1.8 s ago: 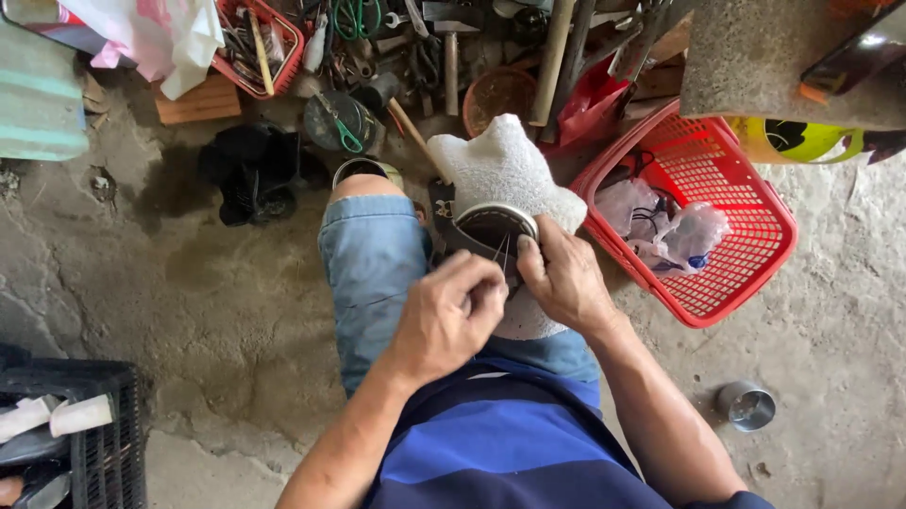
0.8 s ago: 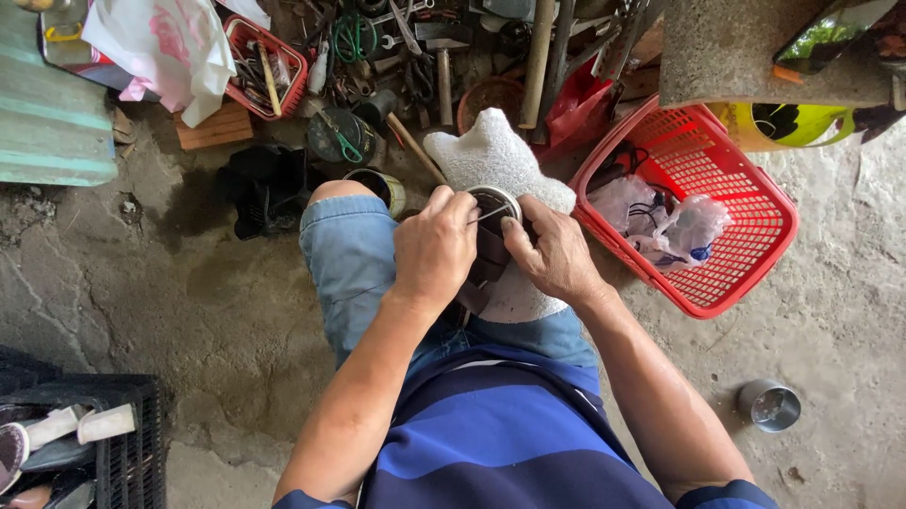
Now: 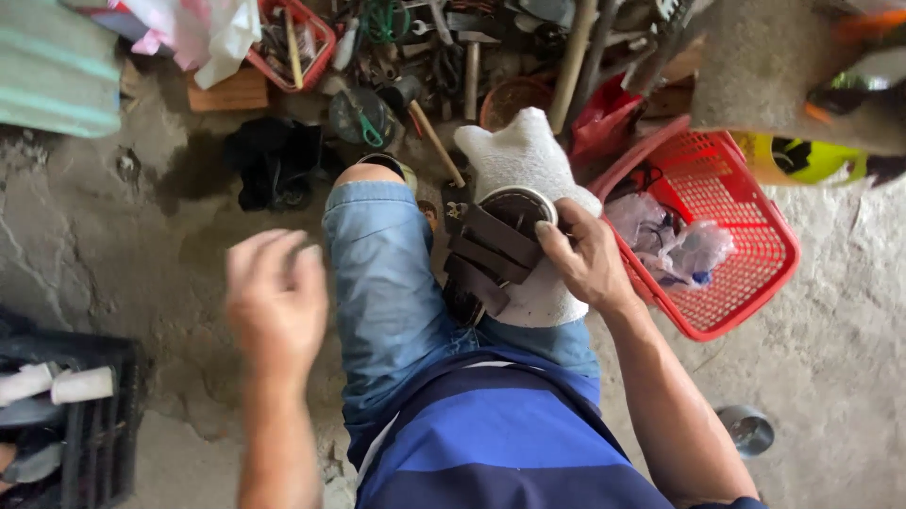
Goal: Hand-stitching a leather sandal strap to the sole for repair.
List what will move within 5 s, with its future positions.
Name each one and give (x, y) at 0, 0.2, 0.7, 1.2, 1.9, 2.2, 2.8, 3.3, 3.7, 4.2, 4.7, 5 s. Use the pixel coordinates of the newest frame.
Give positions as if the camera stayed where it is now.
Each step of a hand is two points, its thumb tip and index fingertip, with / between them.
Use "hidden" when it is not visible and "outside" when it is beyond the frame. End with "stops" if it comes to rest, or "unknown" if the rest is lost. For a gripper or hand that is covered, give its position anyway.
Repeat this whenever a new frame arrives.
brown leather sandal: (498, 252) (497, 256) (515, 241) (518, 215) (519, 223) (528, 235) (510, 246) (509, 241) (520, 229) (514, 219) (476, 258) (473, 268)
stitching awl: (491, 227) (487, 231) (506, 236) (509, 251) (524, 248) (523, 238) (529, 240) (533, 238) hidden hidden hidden (462, 245)
left hand: (312, 255)/(310, 248) (480, 214)/(483, 197) (519, 234)/(520, 236) (544, 244)/(549, 240) (542, 238)/(556, 241) (517, 244)/(522, 215) (508, 272)/(529, 247) (507, 269)/(530, 246) (500, 258)/(537, 233) (522, 248)/(538, 225) (442, 270)/(458, 234) (450, 257)/(469, 248)
right hand: (543, 225)/(542, 227) (545, 225)/(546, 228) (558, 225)/(545, 235) (706, 200)/(690, 223) (560, 255)/(563, 246) (558, 246)/(551, 245) (561, 240)/(554, 253) (557, 243)/(553, 257) (537, 255)/(561, 268) (543, 253)/(560, 266) (649, 206)/(646, 200) (534, 241)/(529, 205)

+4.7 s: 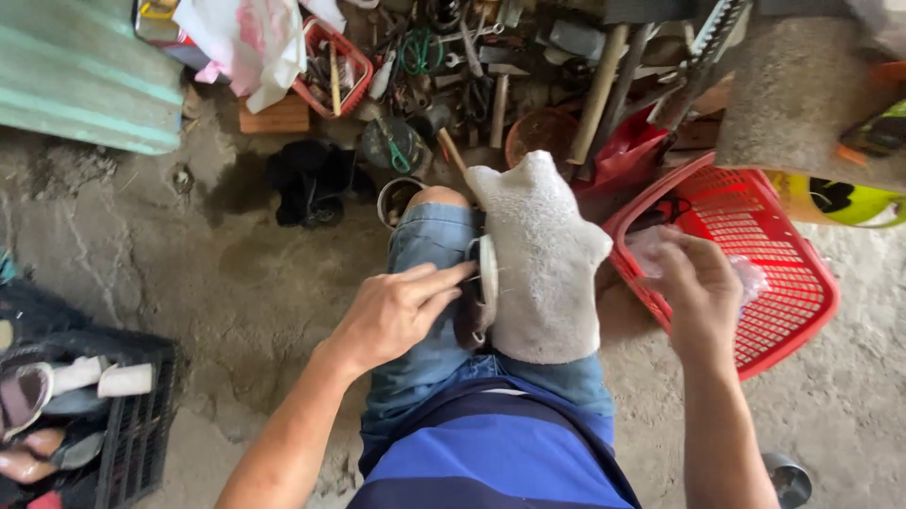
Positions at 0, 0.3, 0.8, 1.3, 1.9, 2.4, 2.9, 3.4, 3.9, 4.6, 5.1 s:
brown leather sandal: (480, 293) (478, 300) (463, 298) (458, 304) (445, 303) (445, 303) (445, 303) (502, 285) (523, 282) (507, 271) (510, 276)
stitching awl: hidden (475, 274) (471, 263) (469, 271) (381, 276) (453, 285) (458, 286) (462, 288) (523, 278) (509, 320) (506, 298)
left hand: (454, 297)/(471, 264) (462, 285)/(482, 277) (469, 268)/(472, 266) (476, 275)/(468, 275) (418, 272)/(376, 284) (457, 291)/(421, 301) (401, 275)/(421, 314) (467, 286)/(468, 272) (523, 268)/(528, 263) (536, 317)/(513, 327) (499, 283)/(478, 298)
right hand: (665, 246)/(663, 239) (545, 274)/(540, 240) (519, 324)/(513, 314) (523, 278)/(509, 263) (493, 279)/(485, 263) (591, 272)/(581, 266) (529, 309)/(524, 302) (545, 286)/(549, 292) (546, 276)/(551, 285) (546, 274)/(548, 285) (543, 269)/(548, 285)

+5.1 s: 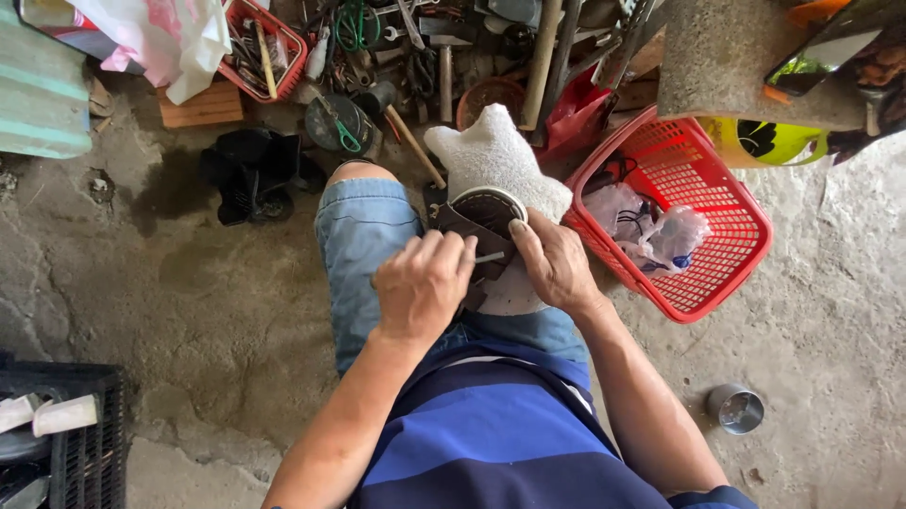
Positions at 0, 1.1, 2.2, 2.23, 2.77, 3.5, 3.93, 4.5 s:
brown leather sandal: (481, 240) (487, 252) (486, 239) (486, 238) (487, 238) (490, 247) (515, 268) (520, 279)
stitching awl: (483, 259) (276, 347) (468, 262) (468, 262) (480, 259) (420, 263) (441, 220) (548, 212)
left hand: (473, 244)/(454, 262) (304, 338)/(300, 354) (492, 247)/(491, 244) (490, 249)/(489, 247) (493, 247)/(494, 247) (425, 268)/(424, 231) (428, 264)/(437, 227) (520, 249)/(540, 225)
right hand: (515, 226)/(520, 243) (596, 213)/(606, 247) (517, 238)/(509, 219) (520, 235)/(515, 222) (503, 267)/(525, 238) (522, 243)/(529, 251) (549, 219)/(545, 230) (557, 235)/(555, 243)

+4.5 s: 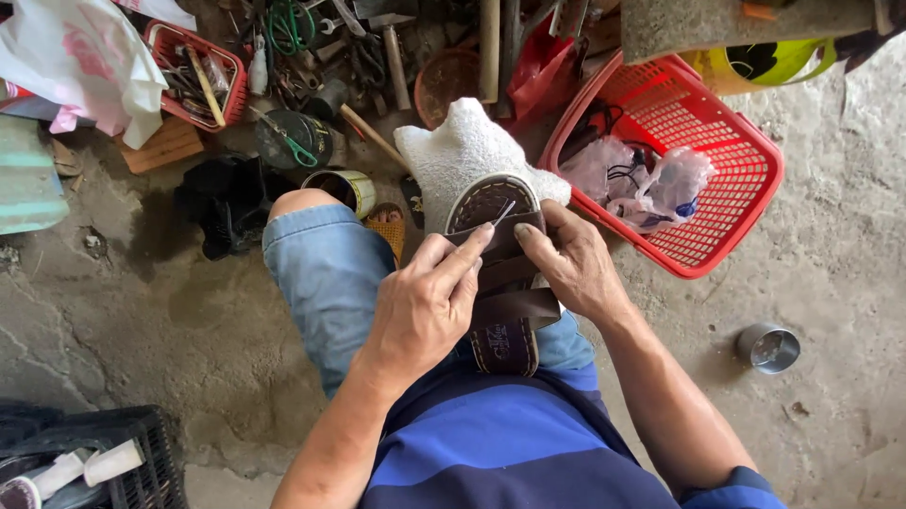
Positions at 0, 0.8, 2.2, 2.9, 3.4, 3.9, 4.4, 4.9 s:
brown leather sandal: (501, 274) (507, 293) (456, 321) (426, 268) (422, 255) (396, 270) (409, 283) (403, 281)
stitching awl: (498, 218) (512, 257) hidden (388, 231) (381, 235) (374, 238) stops
left hand: (475, 263)/(493, 232) (479, 302)/(512, 266) (389, 345)/(424, 306) (353, 269)/(393, 230) (377, 260)/(406, 219) (340, 257)/(346, 246) (363, 244)/(369, 249) (368, 241)/(368, 244)
right hand: (523, 230)/(525, 237) (531, 269)/(532, 259) (458, 313)/(483, 305) (414, 261)/(448, 261) (421, 259)/(450, 254) (488, 196)/(476, 211) (417, 243)/(412, 236) (448, 281)/(442, 276)

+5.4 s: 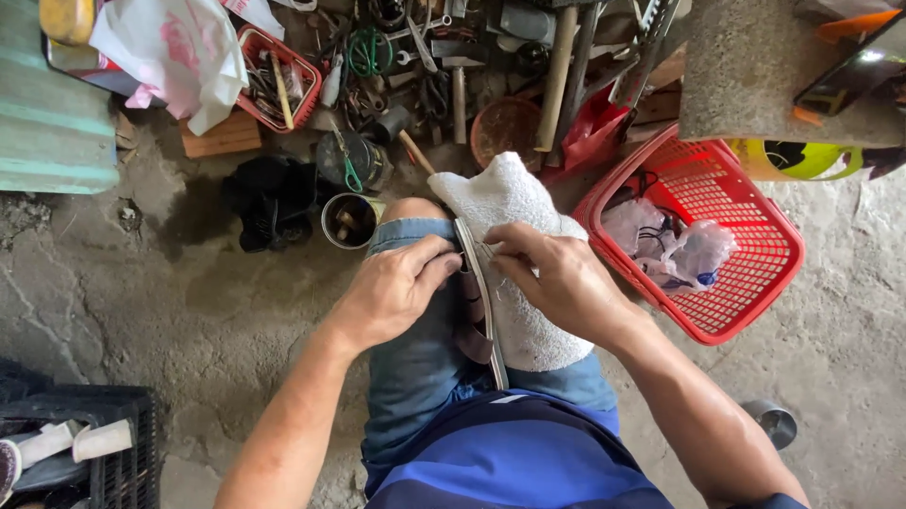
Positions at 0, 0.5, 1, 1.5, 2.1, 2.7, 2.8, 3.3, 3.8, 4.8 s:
brown leather sandal: (477, 301) (474, 300) (471, 302) (480, 309) (480, 309) (480, 304) (481, 307) (498, 299) (508, 299) (500, 296)
stitching awl: (456, 256) (446, 259) (371, 307) (443, 275) (443, 279) (440, 272) (433, 277) (454, 293) (495, 262) (466, 246)
left hand: (455, 258)/(451, 266) (459, 269)/(450, 258) (410, 313)/(361, 324) (423, 270)/(421, 311) (460, 287)/(435, 305) (459, 275)/(450, 252) (460, 263)/(469, 262) (478, 292)/(467, 298) (475, 254)/(491, 241) (480, 244)/(485, 240)
right hand: (501, 262)/(488, 237) (503, 256)/(466, 221) (484, 264)/(470, 242) (540, 326)/(523, 325) (481, 281)/(475, 238) (472, 263)/(472, 258) (476, 275)/(471, 249) (505, 277)/(522, 251) (525, 272)/(535, 258) (525, 269)/(532, 253)

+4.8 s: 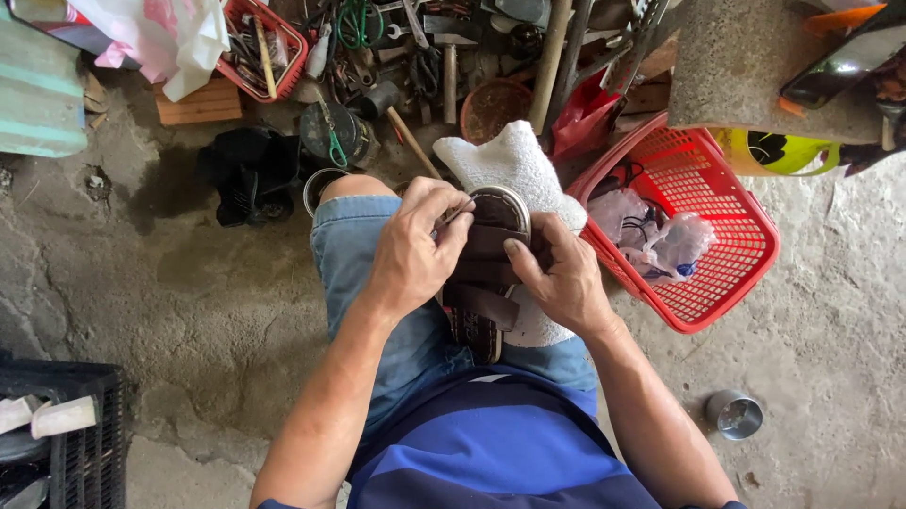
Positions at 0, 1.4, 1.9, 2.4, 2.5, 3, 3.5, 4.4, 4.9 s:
stitching awl: (452, 216) (488, 218) (345, 324) (295, 308) (320, 302) (455, 267) (452, 250) (447, 268) (472, 248)
left hand: (466, 215)/(471, 211) (490, 220)/(479, 219) (383, 352)/(375, 345) (312, 310)/(310, 308) (330, 283)/(316, 256) (440, 260)/(455, 253) (429, 257)/(431, 258) (436, 303)/(445, 272) (435, 292)/(459, 252)
right hand: (510, 243)/(519, 227) (510, 245)/(518, 221) (506, 245)/(517, 227) (595, 211)/(592, 233) (596, 228)/(590, 233) (515, 235)/(502, 213) (527, 239)/(516, 201) (498, 262)/(525, 261) (502, 250)/(520, 254)

